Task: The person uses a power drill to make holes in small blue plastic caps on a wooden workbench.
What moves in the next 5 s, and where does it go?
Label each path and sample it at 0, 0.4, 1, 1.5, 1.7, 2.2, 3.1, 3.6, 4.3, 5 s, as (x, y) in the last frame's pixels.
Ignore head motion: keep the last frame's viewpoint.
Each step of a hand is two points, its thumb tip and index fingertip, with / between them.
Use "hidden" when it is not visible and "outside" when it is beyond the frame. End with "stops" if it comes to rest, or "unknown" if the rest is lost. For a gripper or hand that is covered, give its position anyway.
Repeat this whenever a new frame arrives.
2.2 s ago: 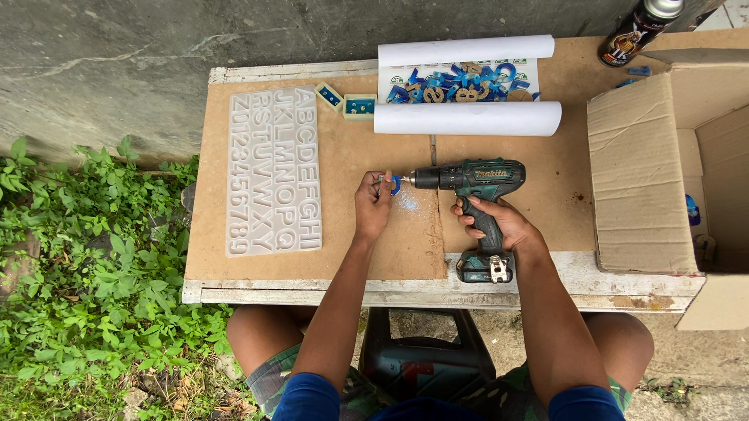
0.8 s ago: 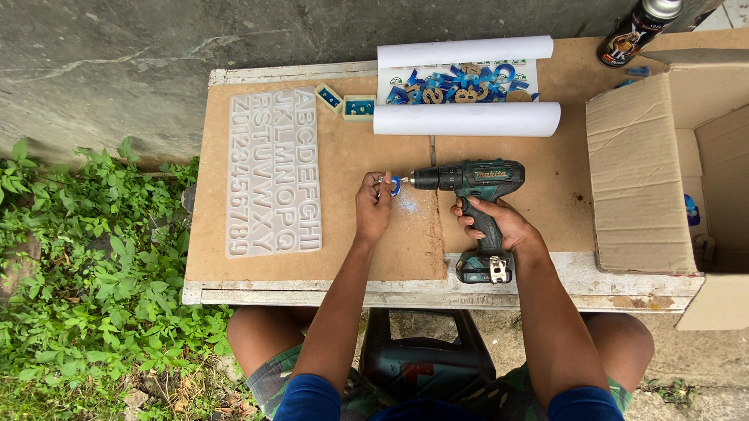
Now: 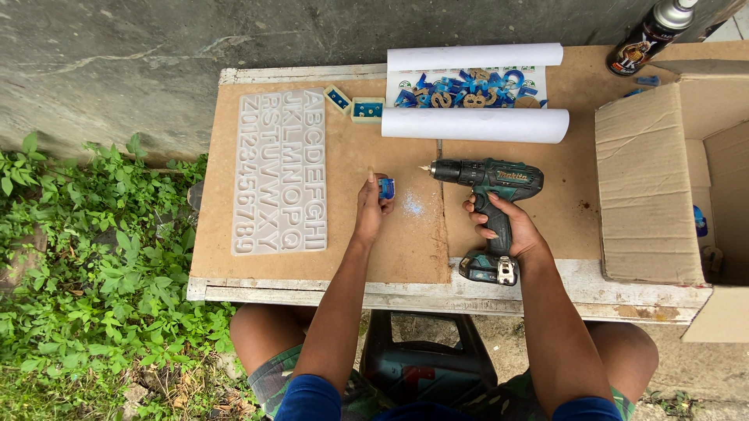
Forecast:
teal and black Makita cordless drill: (494, 193) (490, 194) (488, 195) (487, 195) (487, 196) (487, 195) (484, 196) stops
small blue resin letter piece: (386, 188) (376, 183) (372, 185) (373, 192) (369, 185) (324, 158) (281, 157) (285, 125) stops
left hand: (369, 172)/(388, 181) (389, 177)/(387, 184) (369, 172)/(373, 181) (377, 177)/(375, 185) (388, 186)/(376, 185) (315, 157)/(316, 157) (288, 164)/(274, 153) (298, 127)/(273, 120) (413, 101)/(420, 96) (441, 109)/(445, 101)
right hand: (489, 195)/(470, 198) (483, 198)/(465, 203) (483, 198)/(464, 204) (482, 199)/(464, 203) (481, 199)/(464, 203) (481, 198)/(464, 203) (478, 203)/(461, 205) (477, 207)/(461, 209) (475, 212)/(461, 202) (472, 214)/(459, 202)

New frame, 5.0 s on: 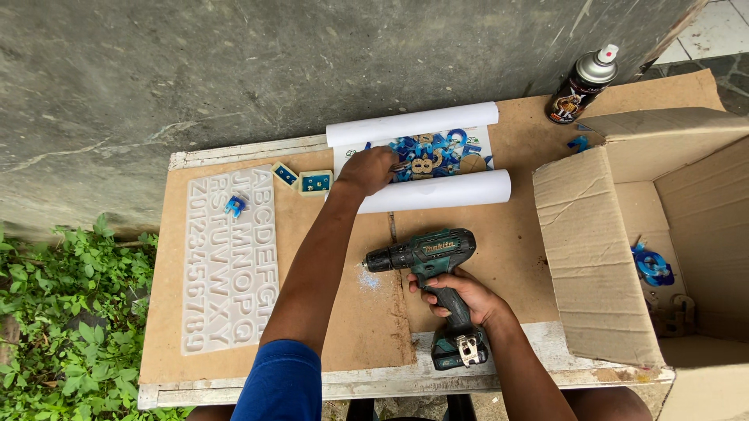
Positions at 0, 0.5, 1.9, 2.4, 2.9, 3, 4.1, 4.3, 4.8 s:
curved blue resin letter: hidden (360, 169) (355, 260) stops
left hand: (389, 175)/(393, 166) (370, 178)/(368, 181) (348, 259)/(354, 261) (346, 248)/(356, 257) stops
right hand: (428, 285)/(416, 271) (427, 285)/(417, 272) (441, 276)/(424, 274) (437, 283)/(423, 272) stops

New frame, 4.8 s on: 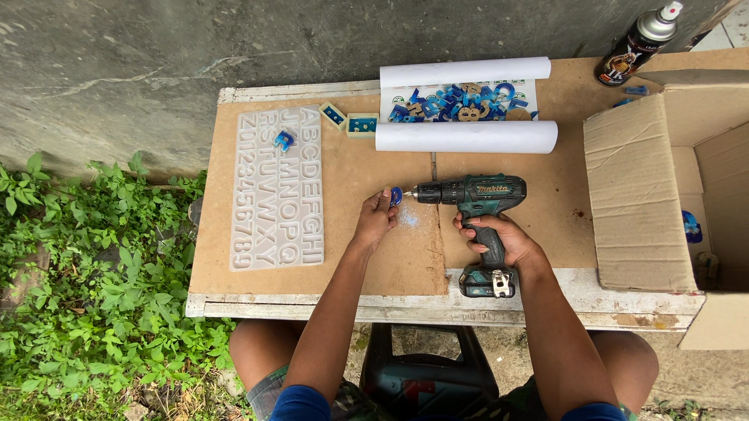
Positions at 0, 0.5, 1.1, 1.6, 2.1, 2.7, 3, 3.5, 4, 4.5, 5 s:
left hand: (387, 188)/(395, 200) (387, 187)/(395, 200) (389, 189)/(394, 198) (378, 188)/(391, 204) (381, 189)/(393, 203) (382, 191)/(393, 202) (382, 191)/(393, 200) (380, 191)/(391, 201) (380, 190)/(390, 201) (375, 193)/(386, 194) (382, 196)/(382, 193)

